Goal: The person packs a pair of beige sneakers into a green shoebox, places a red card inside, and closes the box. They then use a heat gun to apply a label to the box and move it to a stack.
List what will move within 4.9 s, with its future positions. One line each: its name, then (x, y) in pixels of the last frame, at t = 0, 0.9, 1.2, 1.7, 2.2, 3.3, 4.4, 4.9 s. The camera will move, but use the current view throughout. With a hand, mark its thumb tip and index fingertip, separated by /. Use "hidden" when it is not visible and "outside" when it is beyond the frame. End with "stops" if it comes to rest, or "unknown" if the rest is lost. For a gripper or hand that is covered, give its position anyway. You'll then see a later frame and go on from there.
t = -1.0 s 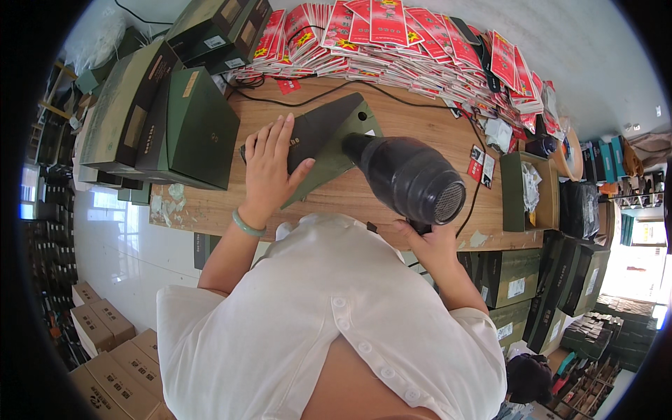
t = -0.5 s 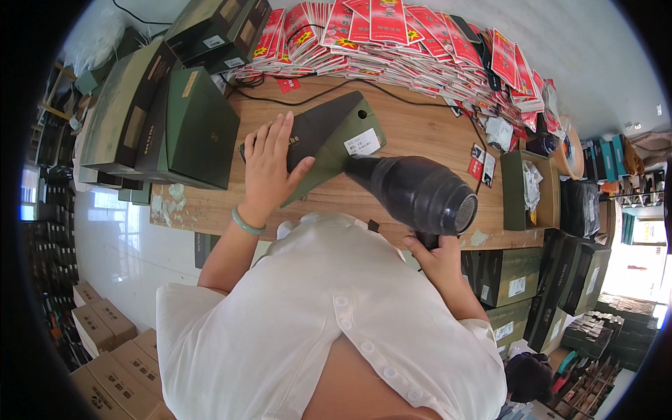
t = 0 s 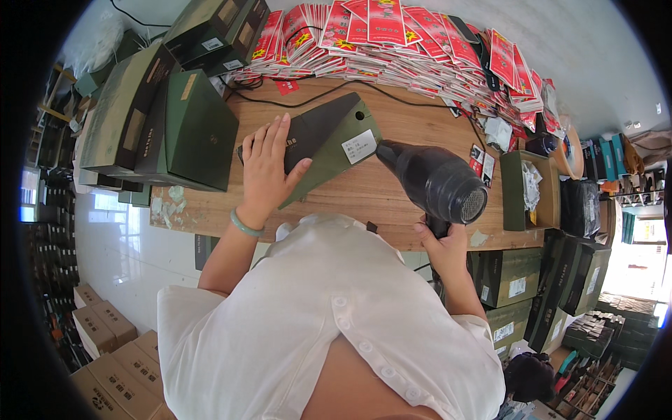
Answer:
black hair dryer: (436, 183) (433, 163) (435, 177) (420, 175) (429, 185) (429, 164) (471, 162) (475, 162)
green and black shoebox: (313, 145) (312, 144) (312, 144) (311, 145) (314, 143) (314, 142) (305, 133) (340, 173)
white sticker label: (359, 146) (359, 146) (359, 146) (359, 146) (359, 146) (359, 146) (359, 146) (441, 181)
left hand: (308, 158)/(285, 116) (309, 159)/(285, 117) (309, 159)/(285, 117) (310, 160)/(285, 117) (310, 158)/(287, 116) (311, 158)/(286, 115) (275, 176)/(283, 115) (311, 217)/(327, 165)
right hand: (416, 225)/(430, 207) (415, 208)/(428, 189) (421, 219)/(433, 200) (404, 220)/(417, 197) (414, 230)/(424, 215) (411, 212)/(424, 190) (459, 167)/(458, 171) (418, 170)/(430, 159)

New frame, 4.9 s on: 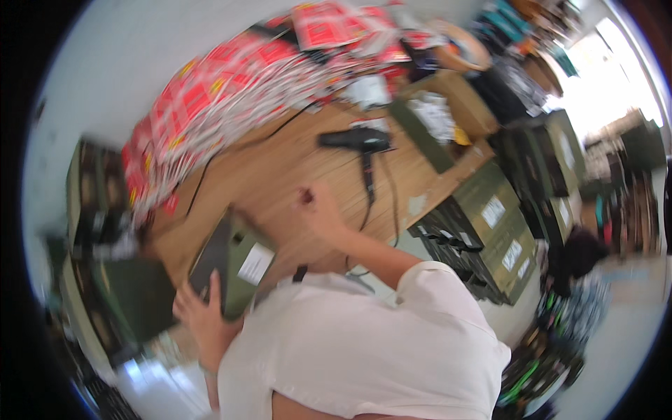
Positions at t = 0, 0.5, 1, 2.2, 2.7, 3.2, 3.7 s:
green and black shoebox: (229, 268) (223, 272) (221, 275) (230, 271) (223, 276) (222, 277) (207, 248)
white sticker label: (255, 264) (256, 267) (264, 261) (261, 269) (267, 264) (267, 268) (293, 224)
left hand: (237, 314)/(211, 274) (244, 311)/(228, 272) (246, 308)/(228, 272) (247, 308)/(225, 271) (248, 309)/(229, 274) (250, 310)/(230, 273) (229, 282)/(204, 240)
right hand: (296, 207)/(298, 189) (271, 244)/(258, 231) (271, 241)/(251, 231) (269, 255)/(267, 250) (280, 258)/(274, 245) (278, 260)/(280, 253) (285, 239)/(280, 223)

